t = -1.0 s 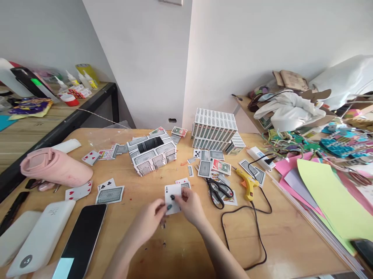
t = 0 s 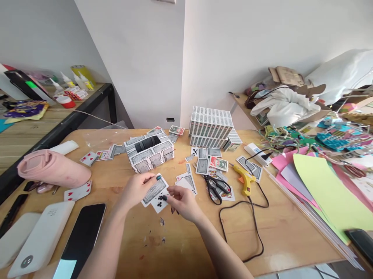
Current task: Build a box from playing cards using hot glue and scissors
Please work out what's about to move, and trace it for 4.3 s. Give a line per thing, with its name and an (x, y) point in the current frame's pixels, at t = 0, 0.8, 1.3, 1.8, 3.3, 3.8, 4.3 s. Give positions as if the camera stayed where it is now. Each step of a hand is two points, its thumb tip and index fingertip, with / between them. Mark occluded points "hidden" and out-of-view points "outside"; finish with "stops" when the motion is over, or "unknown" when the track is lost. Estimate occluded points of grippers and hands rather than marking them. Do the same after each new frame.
small bunch of clubs playing cards: (157, 194) (169, 172) (179, 183) (180, 184) (175, 184) (177, 181) (178, 184)
bunch of cut card scraps: (103, 155) (103, 155) (103, 155) (103, 155) (103, 155) (100, 152) (112, 167)
left hand: (157, 178)/(158, 182) (155, 151)/(159, 153) (105, 162)/(107, 169) (101, 179)/(101, 185) (124, 137)/(127, 132) (128, 150)/(121, 145) (122, 170)/(121, 167)
right hand: (168, 195)/(167, 193) (177, 174)/(177, 177) (186, 184)/(187, 187) (186, 186)/(186, 190) (179, 178)/(178, 182) (181, 185)/(180, 189) (181, 187)/(179, 190)

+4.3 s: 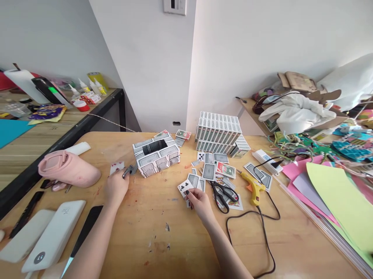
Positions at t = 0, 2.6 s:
left hand: (130, 172)/(128, 169) (135, 173)/(135, 172)

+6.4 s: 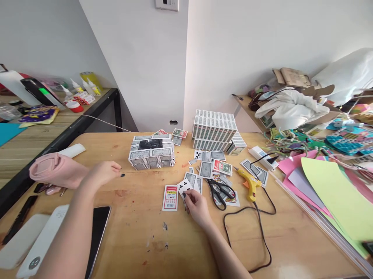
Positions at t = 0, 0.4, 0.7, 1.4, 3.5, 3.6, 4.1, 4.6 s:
box made of playing cards: (152, 153) (152, 153) (152, 153) (126, 148) (120, 165) (120, 165) (120, 165) (116, 149)
left hand: (121, 175)/(121, 170) (131, 172)/(131, 173) (121, 148)/(121, 147) (133, 153)/(134, 143) unknown

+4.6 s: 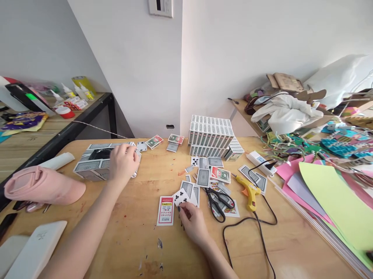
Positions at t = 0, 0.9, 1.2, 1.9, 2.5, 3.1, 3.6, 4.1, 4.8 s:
cut white spades card: (142, 146) (140, 147) (139, 144) (162, 189) stops
red and green card pack: (154, 142) (154, 142) (154, 142) (153, 140) (151, 154) (151, 154) (151, 154) hidden hidden
red and green card pack: (176, 139) (176, 139) (176, 139) (176, 139) (176, 139) (172, 147) (156, 154) stops
cut grey-patterned card piece: (173, 147) (173, 147) (173, 147) (173, 147) (174, 146) (165, 168) stops
left hand: (137, 155)/(139, 150) (151, 159)/(150, 155) (150, 156)/(148, 154) (161, 150)/(157, 143) (175, 147)/(169, 137) (175, 150)/(175, 144) (157, 163)/(164, 146) unknown

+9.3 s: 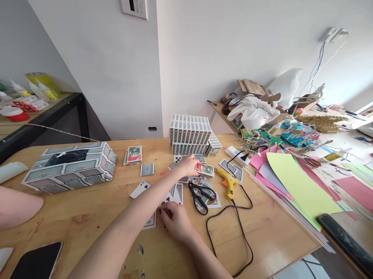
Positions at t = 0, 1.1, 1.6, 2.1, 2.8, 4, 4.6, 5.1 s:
red and green card pack: (205, 169) (82, 151) (76, 151) (77, 153) (83, 155) hidden hidden hidden
left hand: (200, 176)/(200, 168) (81, 162)/(76, 154) (62, 156)/(68, 151) (75, 159)/(69, 154) (77, 153)/(82, 148) (100, 162)/(91, 170) (124, 175)/(127, 172) (138, 176)/(142, 176)
right hand: (165, 213)/(158, 213) (163, 214)/(159, 215) (164, 214)/(158, 215) (164, 214)/(159, 214) (163, 213)/(159, 215) (163, 213)/(159, 215) (174, 198)/(170, 201) (205, 182)/(205, 182)

